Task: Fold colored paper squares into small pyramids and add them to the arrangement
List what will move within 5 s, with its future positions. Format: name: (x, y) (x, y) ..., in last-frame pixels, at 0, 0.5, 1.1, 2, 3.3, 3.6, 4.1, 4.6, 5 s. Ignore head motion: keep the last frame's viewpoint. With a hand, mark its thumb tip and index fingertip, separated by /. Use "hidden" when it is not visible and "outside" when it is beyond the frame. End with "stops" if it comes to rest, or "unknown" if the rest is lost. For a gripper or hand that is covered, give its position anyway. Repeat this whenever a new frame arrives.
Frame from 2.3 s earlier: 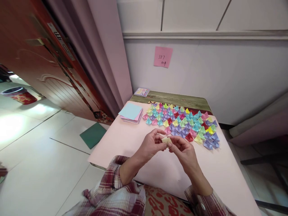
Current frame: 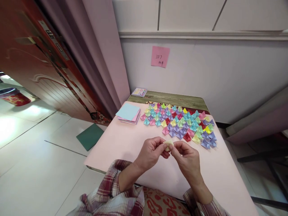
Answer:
pale yellow origami pyramid: (169, 145) (169, 142) (168, 141) (164, 149) (170, 151) (166, 152) (164, 152) stops
left hand: (171, 144)/(170, 148) (169, 142)/(170, 141) (171, 143)/(168, 137) (167, 143)/(165, 148) (168, 154)/(171, 154) (161, 149)/(165, 150) (159, 151)/(163, 152) (161, 154)/(162, 155) (160, 152)/(163, 153)
right hand: (170, 146)/(170, 149) (172, 144)/(171, 143) (172, 143)/(174, 142) (168, 146)/(170, 138) (174, 152)/(171, 152) (173, 153)/(171, 154) (171, 155)/(166, 153) (168, 155)/(167, 156) (168, 154)/(167, 154)

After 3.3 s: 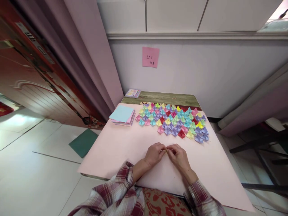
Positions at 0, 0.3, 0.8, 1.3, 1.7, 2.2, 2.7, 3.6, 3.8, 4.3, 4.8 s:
pale yellow origami pyramid: (165, 149) (162, 150) (160, 151) (160, 151) (160, 153) hidden hidden hidden hidden (156, 151) (152, 135)
left hand: (164, 152)/(166, 152) (156, 149)/(160, 149) (155, 150)/(159, 151) (157, 153)/(158, 154) (156, 151)/(159, 152) (158, 151)/(160, 152) (158, 149)/(159, 151) (158, 148)/(159, 151) (158, 150)/(159, 151) (151, 147)/(153, 144) (150, 131)/(152, 132)
right hand: (169, 150)/(167, 150) (168, 151)/(166, 152) (167, 153)/(161, 151) (163, 153)/(163, 155) (164, 153)/(163, 152) (162, 150)/(162, 151) (163, 150)/(163, 152) (162, 150)/(161, 151) (162, 151)/(161, 150) (175, 148)/(175, 146) (174, 149)/(172, 149)

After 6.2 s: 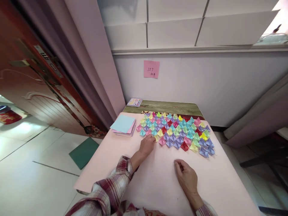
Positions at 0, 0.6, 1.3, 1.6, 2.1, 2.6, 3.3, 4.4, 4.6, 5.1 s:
light blue paper square: (123, 124) (123, 124) (122, 124) (125, 120) (159, 165) (158, 164) stops
left hand: (153, 141)/(156, 142) (150, 142)/(152, 138) (127, 131)/(124, 126) (125, 131)/(128, 130) (148, 176)/(153, 174) (149, 168)/(149, 162) (152, 173)/(145, 154) (151, 183)/(143, 157) (147, 172)/(148, 160) (147, 164)/(146, 155)
right hand: (177, 163)/(175, 163) (177, 163)/(175, 164) (176, 165)/(175, 165) (176, 165)/(176, 164) (172, 171)/(165, 162) (168, 168)/(168, 163) (168, 173)/(168, 162) (168, 175)/(161, 170) (165, 173)/(163, 169) (166, 166)/(169, 157)

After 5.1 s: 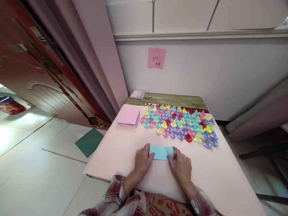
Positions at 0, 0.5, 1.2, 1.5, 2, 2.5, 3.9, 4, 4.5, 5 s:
left hand: (152, 153)/(150, 145) (159, 165)/(163, 161) (161, 164)/(163, 161) (161, 165)/(162, 167) (159, 161)/(159, 164) (159, 161)/(158, 163) (157, 167)/(161, 162) stops
right hand: (170, 155)/(173, 148) (169, 158)/(165, 153) (170, 164)/(169, 166) (170, 166)/(167, 160) (169, 158)/(169, 156) (167, 156)/(170, 157) (167, 155)/(170, 154) (168, 155)/(170, 154) (171, 155)/(170, 155) (165, 156)/(169, 153)

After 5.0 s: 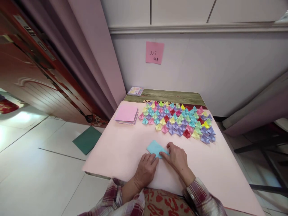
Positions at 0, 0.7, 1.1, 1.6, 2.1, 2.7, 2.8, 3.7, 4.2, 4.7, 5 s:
light blue paper square: (158, 149) (157, 150) (164, 153) (164, 151) (164, 149) (164, 148) (164, 148) (165, 150) (170, 146) (162, 155) (163, 154)
left hand: (155, 164)/(160, 159) (146, 150)/(152, 143) (158, 164)/(161, 156) (160, 159)/(161, 158) (157, 151)/(155, 153) (155, 150)/(154, 149) (155, 150)/(155, 148) (153, 160)/(159, 154) (151, 160)/(156, 151) (161, 170)/(161, 159) (158, 162)/(160, 161)
right hand: (163, 152)/(168, 149) (169, 159)/(164, 158) (176, 155)/(172, 155) (166, 161)/(166, 160) (166, 155)/(168, 158) (165, 155)/(162, 154) (166, 157)/(161, 154) (174, 152)/(177, 153) (173, 150)/(172, 150) (168, 162)/(164, 157) (168, 162)/(167, 161)

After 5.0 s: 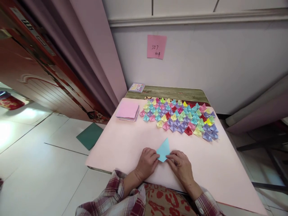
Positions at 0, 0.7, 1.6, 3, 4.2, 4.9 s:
left hand: (158, 159)/(160, 157) (156, 153)/(154, 156) (156, 164)/(162, 158) (156, 165)/(162, 159) (155, 164)/(162, 159) (160, 156)/(159, 150)
right hand: (169, 158)/(167, 157) (167, 152)/(170, 156) (169, 157)/(167, 156) (166, 154)/(169, 153) (166, 149)/(170, 149) (167, 149)/(170, 146)

